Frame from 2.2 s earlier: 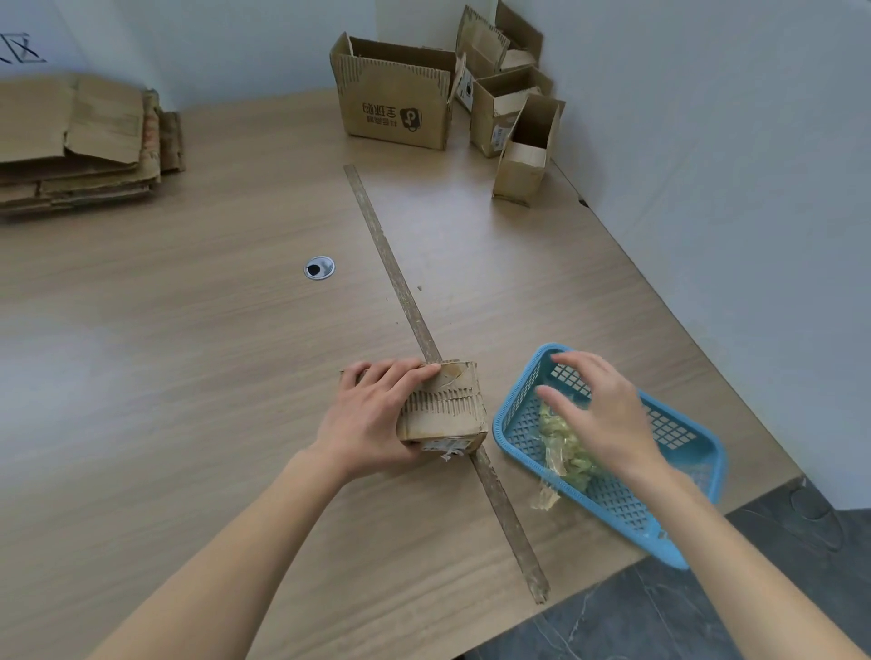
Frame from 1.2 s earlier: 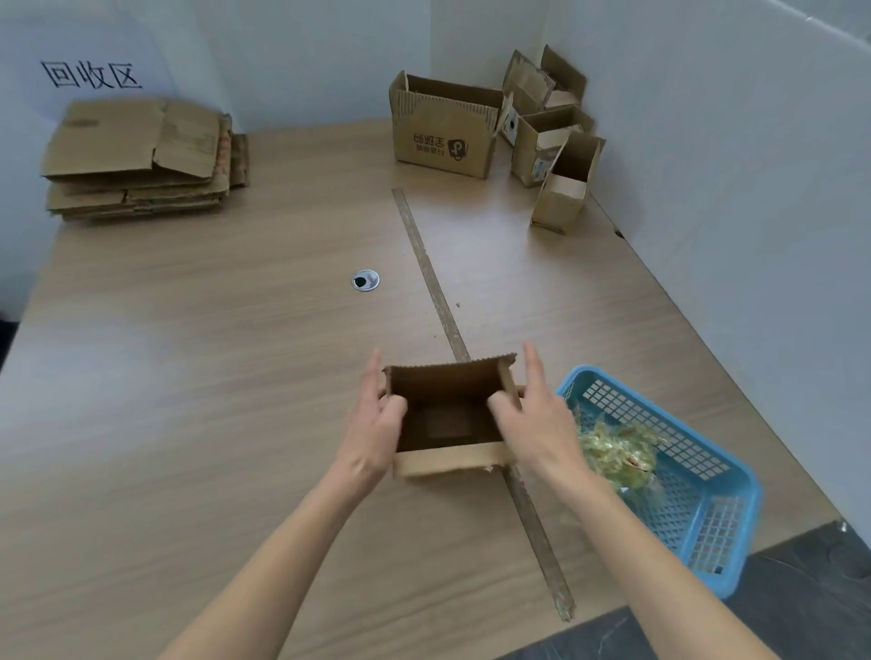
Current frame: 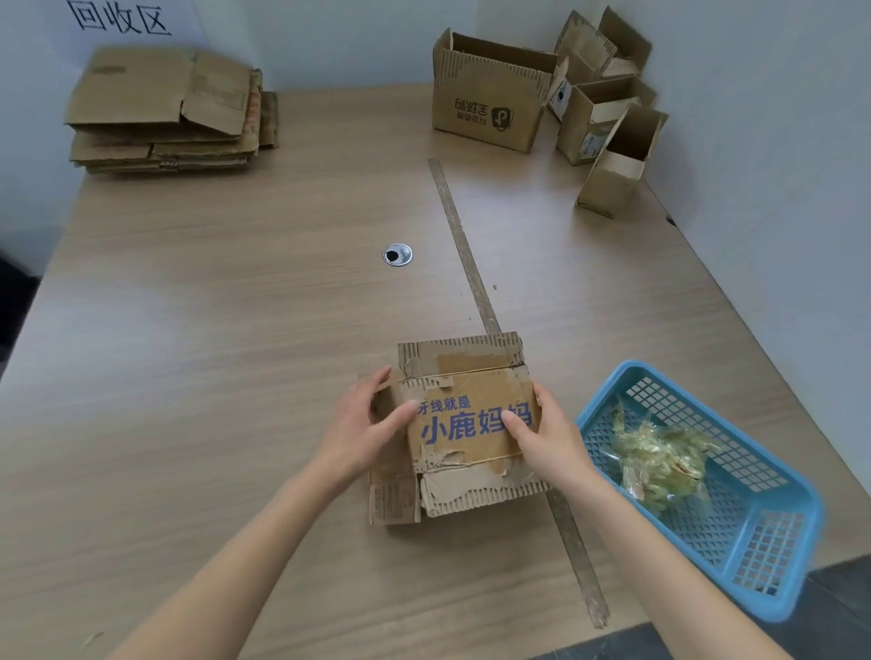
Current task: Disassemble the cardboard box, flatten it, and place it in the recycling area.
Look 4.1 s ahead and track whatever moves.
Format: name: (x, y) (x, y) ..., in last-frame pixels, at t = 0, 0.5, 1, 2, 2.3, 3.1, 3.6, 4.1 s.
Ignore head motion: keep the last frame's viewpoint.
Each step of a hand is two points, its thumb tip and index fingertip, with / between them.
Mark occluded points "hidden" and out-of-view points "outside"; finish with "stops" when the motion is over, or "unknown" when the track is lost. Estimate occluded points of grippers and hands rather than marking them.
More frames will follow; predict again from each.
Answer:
cardboard box with blue Chinese lettering: (455, 429) (456, 437) (440, 450) (442, 449) (399, 414) hidden hidden hidden
left hand: (422, 405)/(391, 364) (428, 418)/(399, 355) (427, 439)/(408, 390) (388, 492)/(349, 445) (341, 466)/(290, 403) unknown
right hand: (503, 410)/(514, 386) (513, 415)/(531, 387) (466, 454)/(472, 409) (507, 468)/(537, 433) (475, 438)/(506, 392) unknown

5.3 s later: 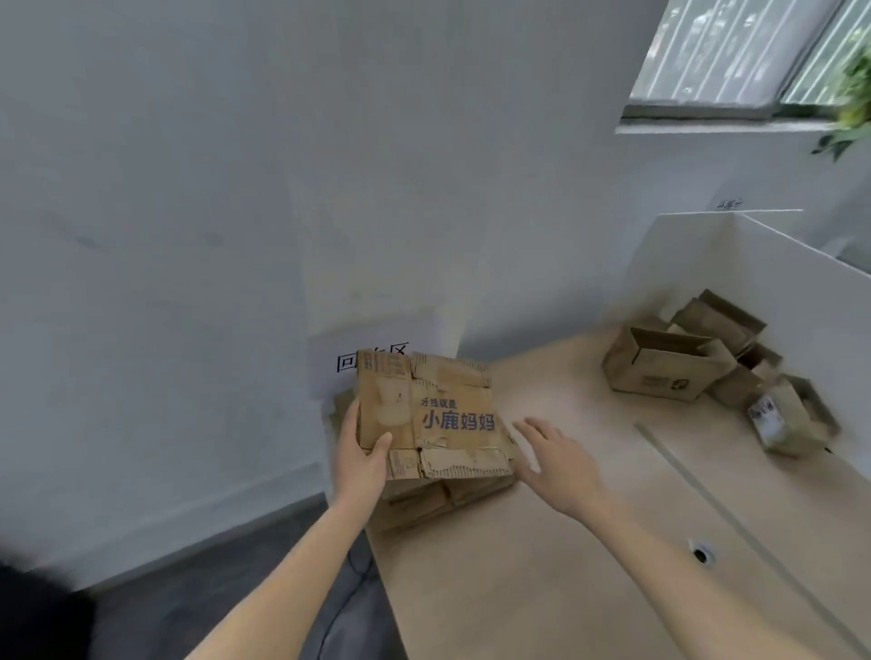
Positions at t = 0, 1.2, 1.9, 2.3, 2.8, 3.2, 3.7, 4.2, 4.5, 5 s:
cardboard box with blue Chinese lettering: (429, 416) (413, 425) (440, 429) stops
left hand: (385, 433)/(358, 397) (412, 465)/(401, 430) (748, 584)/(719, 505) outside outside outside outside outside outside (826, 529)/(785, 497)
right hand: (513, 458)/(515, 418) (435, 451)/(436, 420) (829, 620)/(829, 557) outside outside outside outside outside outside (796, 460)/(815, 424)

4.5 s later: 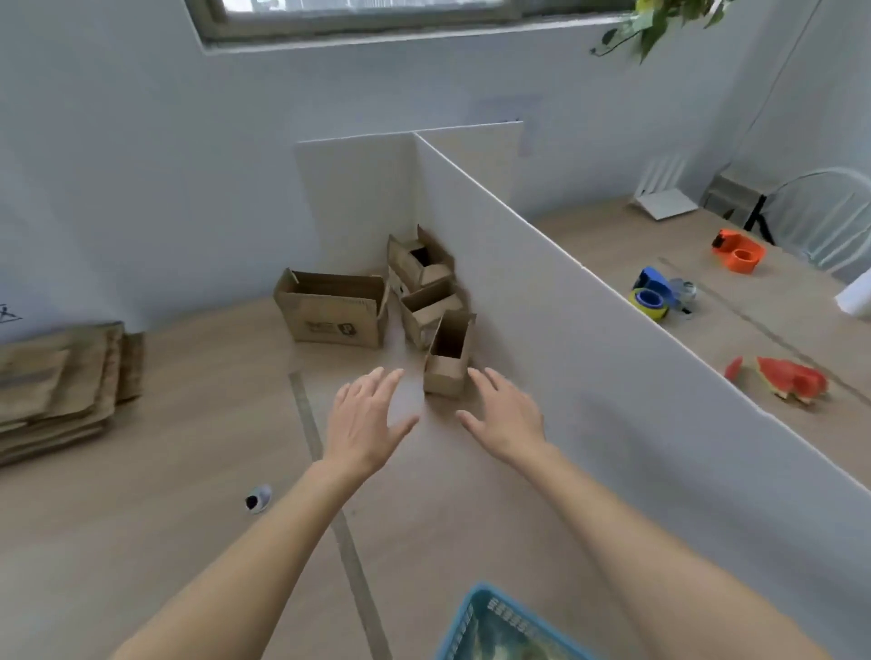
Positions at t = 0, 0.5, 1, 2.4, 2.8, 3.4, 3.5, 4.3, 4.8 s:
small plain cardboard box: (449, 355) (449, 355) (439, 353) (229, 601) (250, 646) (256, 638) stops
left hand: (418, 409)/(396, 363) (367, 471)/(347, 440) (367, 485)/(346, 458) (212, 654)/(144, 597) outside/(190, 626) outside/(255, 601) outside/(254, 600) stops
right hand: (460, 409)/(474, 366) (415, 401)/(445, 361) (420, 396)/(437, 383) (247, 608)/(259, 586) (269, 650)/(289, 618) outside/(297, 652) outside/(298, 656) (311, 653)/(304, 659) (306, 657)/(303, 653)

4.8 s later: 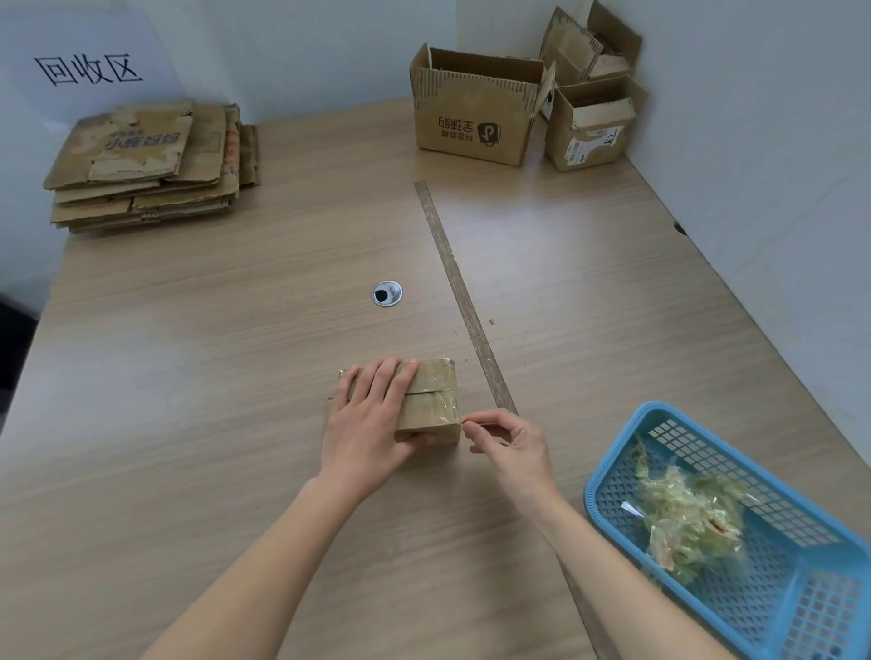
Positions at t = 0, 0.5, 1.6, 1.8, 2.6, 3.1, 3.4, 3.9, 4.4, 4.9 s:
small plain cardboard box: (401, 401) (404, 403) (431, 433) (426, 433) (465, 442) (487, 439) (491, 439) (490, 440) stops
short strip of clear tape: hidden (464, 435) (476, 392) (472, 420) (548, 401) (680, 439) (656, 500) hidden hidden hidden
left hand: (432, 437)/(410, 362) (427, 436)/(412, 363) (456, 471)/(445, 388) (457, 476)/(445, 390) (497, 487)/(486, 404) (527, 483)/(501, 403) (530, 485)/(500, 403) (523, 486)/(500, 403) (524, 483)/(500, 401) (540, 479)/(503, 396)
right hand: (463, 425)/(463, 419) (474, 436)/(475, 452) (460, 370)/(470, 371) (470, 426)/(471, 420) (564, 383)/(576, 381) (690, 454)/(700, 446) (662, 503)/(661, 489) (648, 570)/(655, 488) (545, 459)/(544, 412) (544, 460)/(544, 421)

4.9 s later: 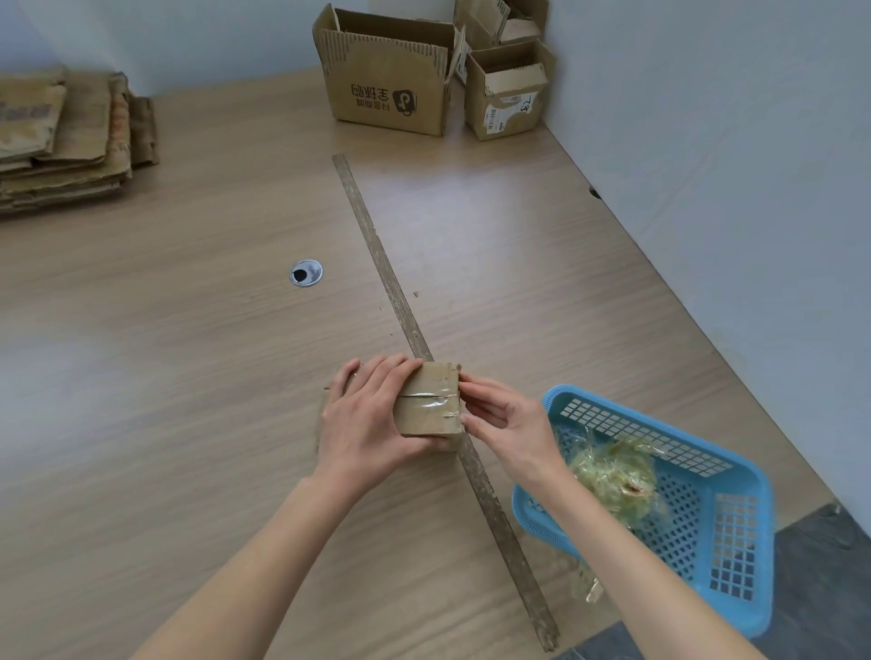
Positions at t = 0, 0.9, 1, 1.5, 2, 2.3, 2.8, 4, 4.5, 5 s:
small plain cardboard box: (401, 403) (400, 416) (393, 418) (389, 416) (414, 416) (428, 426) (432, 418) (374, 412) (380, 410) (383, 408)
long strip of clear tape: (435, 401) (446, 420) (444, 415) (408, 387) (402, 405) (457, 350) (426, 379) (407, 379) (411, 373) (425, 378)
left hand: (454, 440)/(418, 364) (441, 427)/(425, 366) (442, 432)/(425, 367) (436, 443)/(393, 328) (401, 419)/(363, 389) (403, 425)/(403, 378) (452, 467)/(418, 391) (390, 446)/(384, 370) (386, 441)/(391, 368) (386, 443)/(393, 368)
right hand: (461, 423)/(460, 385) (457, 413)/(448, 407) (444, 410)/(444, 411) (409, 388)/(405, 372) (412, 412)/(426, 421) (473, 320)/(478, 305) (443, 400)/(422, 365) (434, 429)/(414, 412) (423, 431)/(432, 422) (437, 411)/(448, 411)

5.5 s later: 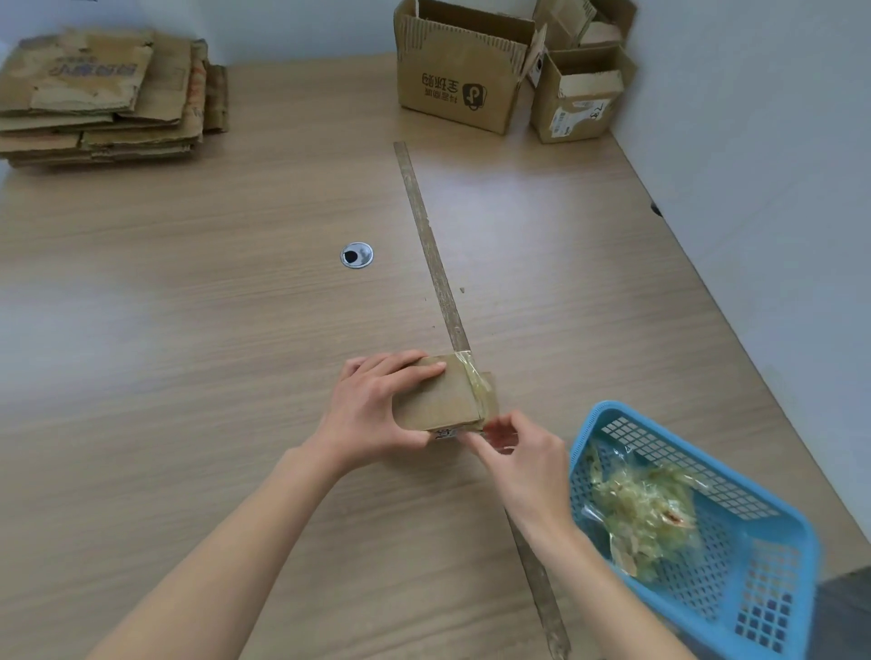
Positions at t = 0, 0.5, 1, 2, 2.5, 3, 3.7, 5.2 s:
small plain cardboard box: (430, 396) (435, 397) (440, 402) (439, 400) (445, 403) (432, 414) (425, 407) (437, 374)
long strip of clear tape: (475, 381) (478, 383) (489, 381) (626, 441) (630, 486) hidden hidden hidden
left hand: (429, 436)/(441, 365) (430, 437)/(442, 365) (432, 445)/(449, 373) (433, 441)/(450, 373) (440, 446)/(453, 376) (415, 382)/(440, 366) (385, 394)/(388, 324) (369, 339)/(380, 320)
right hand: (457, 435)/(483, 433) (485, 431)/(485, 421) (507, 361)/(502, 360) (638, 459)/(638, 445) (655, 509)/(639, 473) (464, 436)/(466, 371) (439, 416)/(481, 352) (500, 334)/(532, 294)

